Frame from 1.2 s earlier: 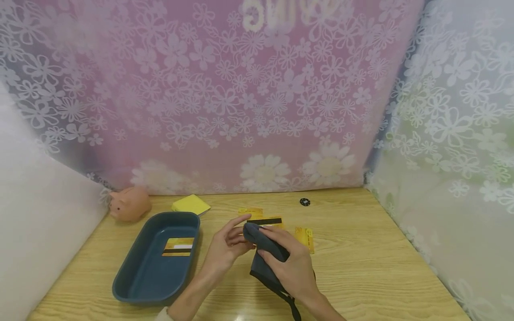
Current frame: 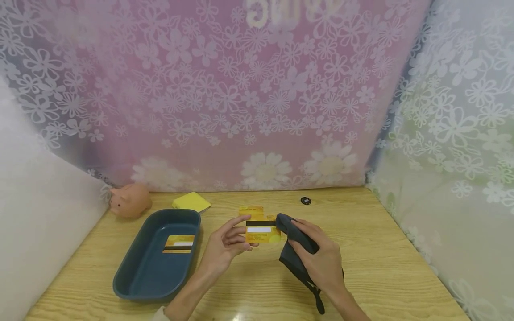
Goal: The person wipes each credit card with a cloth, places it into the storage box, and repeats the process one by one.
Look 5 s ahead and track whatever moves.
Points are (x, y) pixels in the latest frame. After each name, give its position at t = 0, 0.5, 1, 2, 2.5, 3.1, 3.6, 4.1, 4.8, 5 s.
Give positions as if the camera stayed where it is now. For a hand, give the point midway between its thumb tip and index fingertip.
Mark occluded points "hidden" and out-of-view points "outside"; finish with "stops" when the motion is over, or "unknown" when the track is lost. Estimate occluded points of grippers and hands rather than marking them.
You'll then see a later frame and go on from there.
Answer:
dark blue-gray folded cloth: (298, 249) (305, 246) (284, 255) (280, 254) (299, 249) (300, 249) (280, 258) (274, 259) (299, 252) (307, 248)
right hand: (295, 230) (304, 228) (281, 237) (277, 237) (298, 231) (300, 230) (277, 241) (269, 242) (296, 234) (306, 230)

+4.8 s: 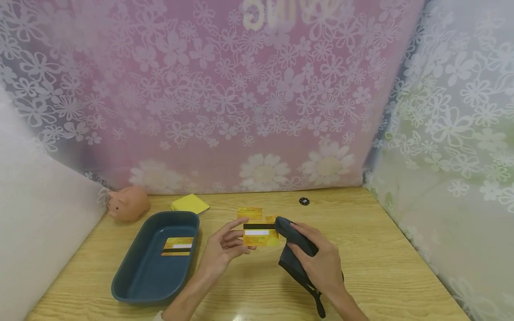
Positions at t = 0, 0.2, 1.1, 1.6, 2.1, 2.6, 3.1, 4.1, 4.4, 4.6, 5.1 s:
dark blue-gray folded cloth: (297, 252) (305, 248) (323, 247) (325, 246) (323, 248) stops
yellow credit card: (261, 235) (257, 234) (195, 226) (173, 235) (178, 242) stops
left hand: (254, 232) (250, 232) (189, 223) (168, 234) (172, 240) (171, 239) (207, 221) (248, 210) (249, 211) (248, 214) (243, 217)
right hand: (295, 234) (304, 230) (322, 228) (324, 227) (323, 229) stops

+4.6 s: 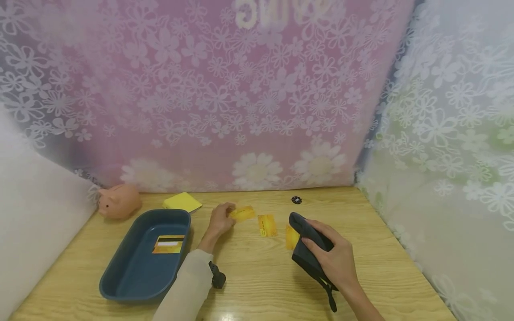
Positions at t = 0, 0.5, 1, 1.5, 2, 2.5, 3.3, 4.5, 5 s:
dark blue-gray folded cloth: (310, 246) (310, 246) (310, 246) (306, 245) (296, 244) (277, 241) (256, 238) (274, 223) (273, 221)
yellow credit card: (243, 214) (240, 216) (238, 217) (236, 219) (241, 216) (248, 218) (254, 206) (241, 207) (243, 208)

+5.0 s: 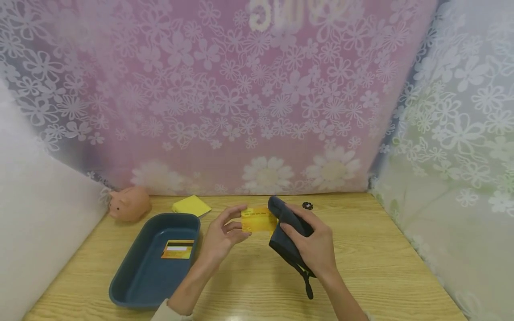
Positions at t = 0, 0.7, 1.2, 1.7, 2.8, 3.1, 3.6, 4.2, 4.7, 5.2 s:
dark blue-gray folded cloth: (288, 232) (265, 252) (272, 246) (289, 235) (270, 246) (262, 253) (274, 244) (296, 230) stops
right hand: (289, 215) (262, 233) (269, 228) (289, 216) (268, 228) (258, 235) (272, 226) (297, 213) stops

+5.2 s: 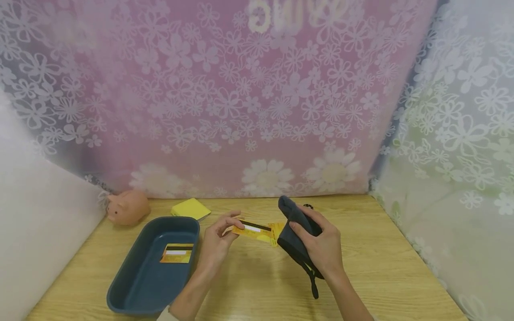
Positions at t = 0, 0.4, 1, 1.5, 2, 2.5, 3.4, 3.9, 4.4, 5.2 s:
dark blue-gray folded cloth: (296, 233) (296, 233) (296, 233) (284, 240) (265, 257) (271, 250) (297, 233) (288, 236) (274, 248) (271, 251)
yellow credit card: (253, 230) (256, 229) (256, 221) (258, 221) (266, 221) (265, 219) (261, 221) (260, 222) (261, 224) (265, 221)
left hand: (248, 229) (251, 225) (250, 221) (253, 220) (257, 224) (258, 224) (253, 220) (253, 221) (256, 222) (258, 225)
right hand: (298, 215) (298, 215) (298, 215) (284, 222) (262, 237) (269, 232) (298, 215) (289, 218) (270, 231) (268, 233)

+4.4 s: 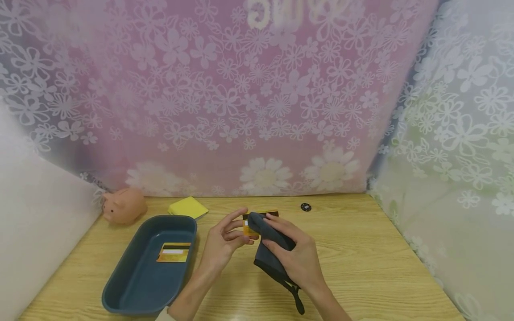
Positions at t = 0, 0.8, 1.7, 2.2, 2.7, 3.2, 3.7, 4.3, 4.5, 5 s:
dark blue-gray folded cloth: (272, 248) (269, 251) (297, 233) (283, 238) (264, 255) (273, 247) (290, 235) (305, 228) (310, 226) (333, 235)
yellow credit card: (259, 223) (263, 221) (262, 223) (259, 223) (264, 222) (258, 225) (261, 225) (258, 222) (252, 219) (214, 217)
left hand: (254, 221) (256, 224) (253, 221) (253, 221) (256, 223) (256, 224) (255, 223) (249, 220) (244, 217) (207, 215)
right hand: (269, 230) (266, 233) (296, 214) (283, 221) (261, 236) (270, 229) (289, 217) (306, 209) (312, 207) (333, 215)

